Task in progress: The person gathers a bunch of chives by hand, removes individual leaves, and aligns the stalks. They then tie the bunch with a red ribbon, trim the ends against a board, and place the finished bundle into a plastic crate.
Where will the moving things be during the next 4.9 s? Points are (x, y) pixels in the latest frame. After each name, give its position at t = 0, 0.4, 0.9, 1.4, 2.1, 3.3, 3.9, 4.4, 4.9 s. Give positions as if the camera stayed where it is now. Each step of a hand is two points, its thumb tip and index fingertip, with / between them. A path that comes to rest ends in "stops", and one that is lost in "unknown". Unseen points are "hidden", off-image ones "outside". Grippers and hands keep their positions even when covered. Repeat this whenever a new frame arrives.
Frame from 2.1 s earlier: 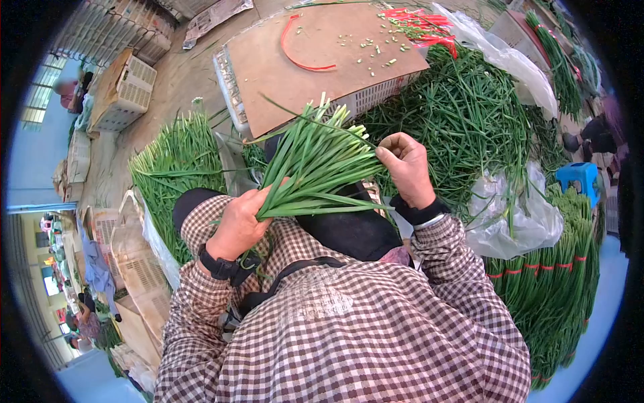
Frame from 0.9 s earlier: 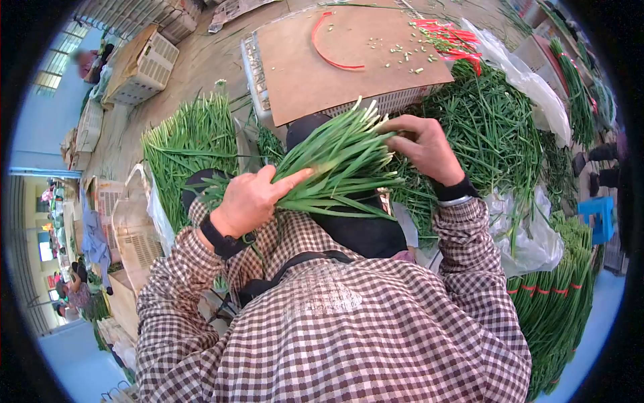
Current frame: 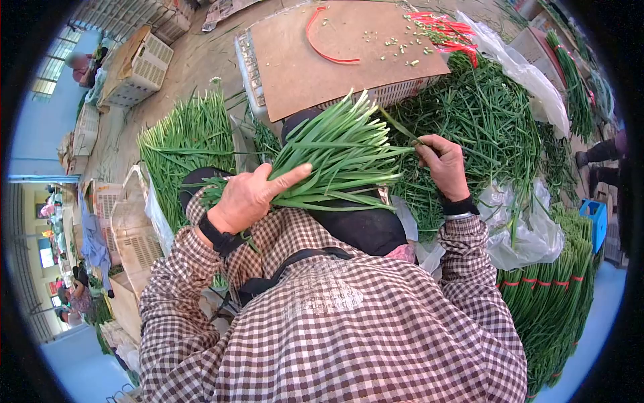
bunch of green chives: (327, 159) (328, 161) (319, 162) (314, 175) (325, 183) (327, 170) (338, 173) stops
single long chive leaf: (397, 150) (399, 152) (408, 78) (313, 212) (340, 224) hidden hidden hidden hidden
left hand: (265, 187)/(305, 166) (269, 191)/(309, 172) (273, 193)/(278, 154) (289, 229)/(301, 199) (313, 250)/(318, 225) (309, 211)/(308, 203) (314, 209)/(315, 200) (322, 201)/(319, 198) (321, 202)/(317, 196)
right hand: (418, 147)/(414, 145) (420, 142)/(415, 139) (513, 85)/(504, 78) (378, 164)/(376, 154) (371, 168)/(371, 160) (401, 153)/(404, 125) (415, 151)/(412, 148) (423, 153)/(422, 152) (395, 150)/(393, 153)

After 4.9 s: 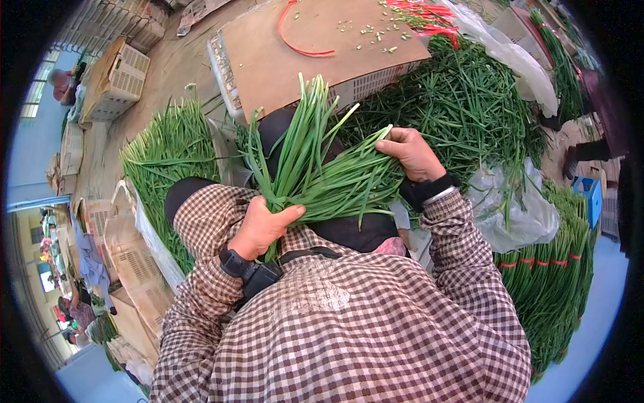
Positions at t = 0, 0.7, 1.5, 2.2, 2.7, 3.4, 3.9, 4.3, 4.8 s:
bunch of green chives: (317, 173) (315, 175) (323, 197) (309, 190) (303, 186) (317, 183) (300, 193) (297, 195) (299, 201)
left hand: (302, 206)/(298, 199) (298, 209)/(297, 197) (282, 227)/(285, 202) (282, 223)/(286, 212) (269, 200)/(285, 211) (290, 215)/(296, 204) (267, 221)/(264, 203) (268, 214)/(267, 203) (267, 218)/(261, 202)
right hand: (376, 144)/(374, 147) (384, 128)/(381, 129) (395, 133)/(389, 133) (337, 142)/(325, 122) (331, 140)/(317, 126) (280, 106)/(247, 109) (346, 139)/(324, 134) (346, 207)/(309, 140) (354, 213)/(326, 164)

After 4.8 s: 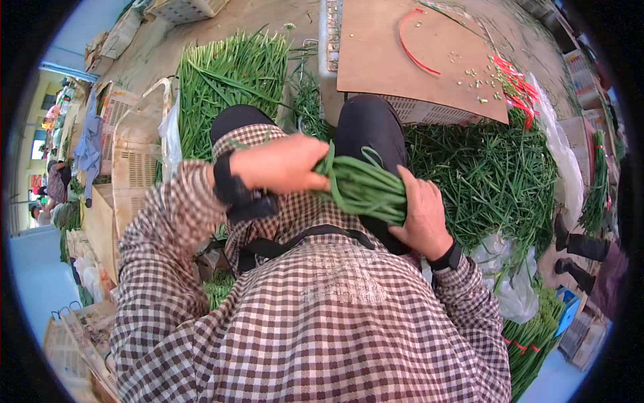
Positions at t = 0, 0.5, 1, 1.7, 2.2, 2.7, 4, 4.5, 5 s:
bunch of green chives: (362, 187) (406, 160) (473, 168) (485, 179) (474, 79) (456, 93) (448, 100) stops
left hand: (329, 188)/(326, 169) (386, 144)/(379, 123) (531, 91)/(538, 87) (483, 220)/(479, 208) (482, 128)/(482, 126) (451, 111)/(459, 124) (445, 134)/(460, 137) (449, 146)/(462, 150) (450, 152)/(454, 146)
right hand: (398, 222)/(403, 168) (411, 206)/(419, 177) (456, 242)/(449, 221) (470, 231)/(453, 209) (475, 150)/(460, 147) (452, 154)/(450, 146) (465, 149)/(472, 150) (458, 106)/(464, 115) (478, 112)/(480, 108)

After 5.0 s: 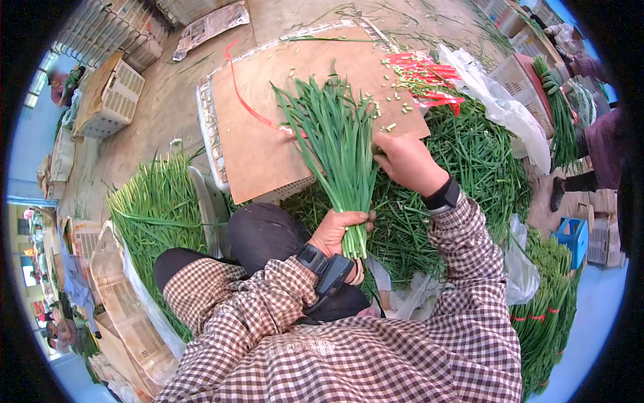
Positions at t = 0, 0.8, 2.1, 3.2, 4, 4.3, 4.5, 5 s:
bunch of green chives: (339, 159) (335, 160) (333, 167) (322, 164) stops
left hand: (364, 215)/(369, 201) (356, 217)/(368, 205) (335, 204)/(350, 203) (351, 222)/(350, 216) stops
right hand: (378, 158)/(379, 151) (422, 162)/(416, 165) (348, 168)/(333, 168) (358, 128)/(362, 130) (334, 141)/(344, 142) (344, 147)/(352, 149) (352, 141)/(356, 136) (334, 137)/(347, 138)

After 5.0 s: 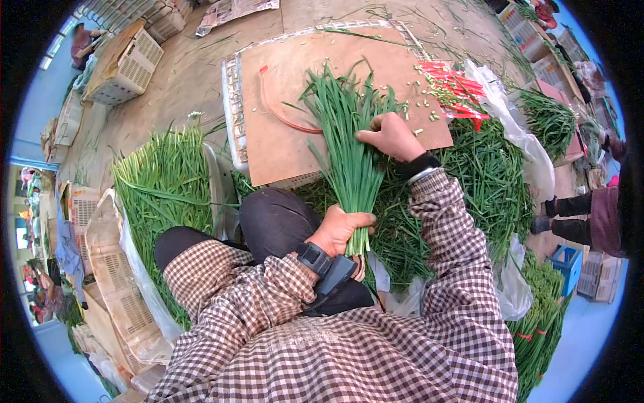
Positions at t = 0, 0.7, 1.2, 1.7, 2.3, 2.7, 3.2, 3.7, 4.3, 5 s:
left hand: (373, 218)/(370, 209) (370, 215)/(368, 210) (369, 214)/(366, 210) (369, 211)/(367, 210) (368, 211)/(367, 209) (367, 213)/(365, 209) (381, 211)/(375, 189) (354, 188)/(365, 184) (362, 202)/(371, 191) (364, 205)/(367, 198)
right hand: (365, 133)/(377, 135) (406, 106)/(410, 106) (377, 128)/(381, 127) (417, 97)/(416, 98) (393, 107)/(396, 103) (461, 87)/(462, 80) (361, 188)/(362, 166) (369, 173)/(357, 164) (399, 153)/(400, 142) (375, 164)/(379, 161)

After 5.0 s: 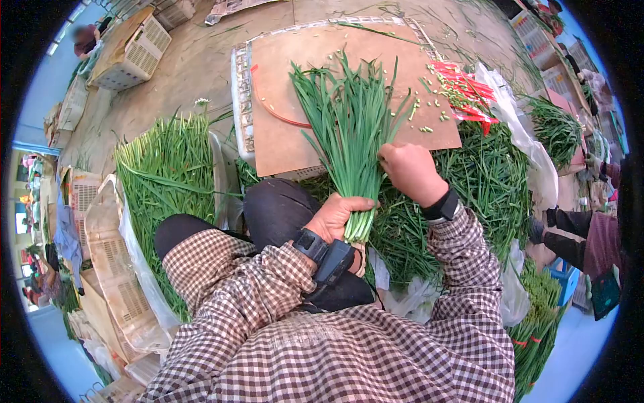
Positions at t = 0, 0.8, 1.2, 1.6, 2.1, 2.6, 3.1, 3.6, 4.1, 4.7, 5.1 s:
left hand: (371, 202)/(375, 195) (361, 192)/(384, 193) (361, 195)/(380, 195) (359, 194)/(380, 198) (365, 195)/(376, 195) (373, 204)/(373, 198) (380, 202)/(375, 184) (366, 192)/(373, 184) stops
right hand: (385, 161)/(389, 158) (378, 118)/(379, 112) (379, 124)/(383, 117) (370, 128)/(374, 118) (379, 130)/(382, 124) (466, 120)/(472, 114) (364, 174)/(369, 155) (377, 165)/(365, 159) (394, 154)/(393, 154) (377, 156)/(376, 147) (383, 168)/(385, 167)

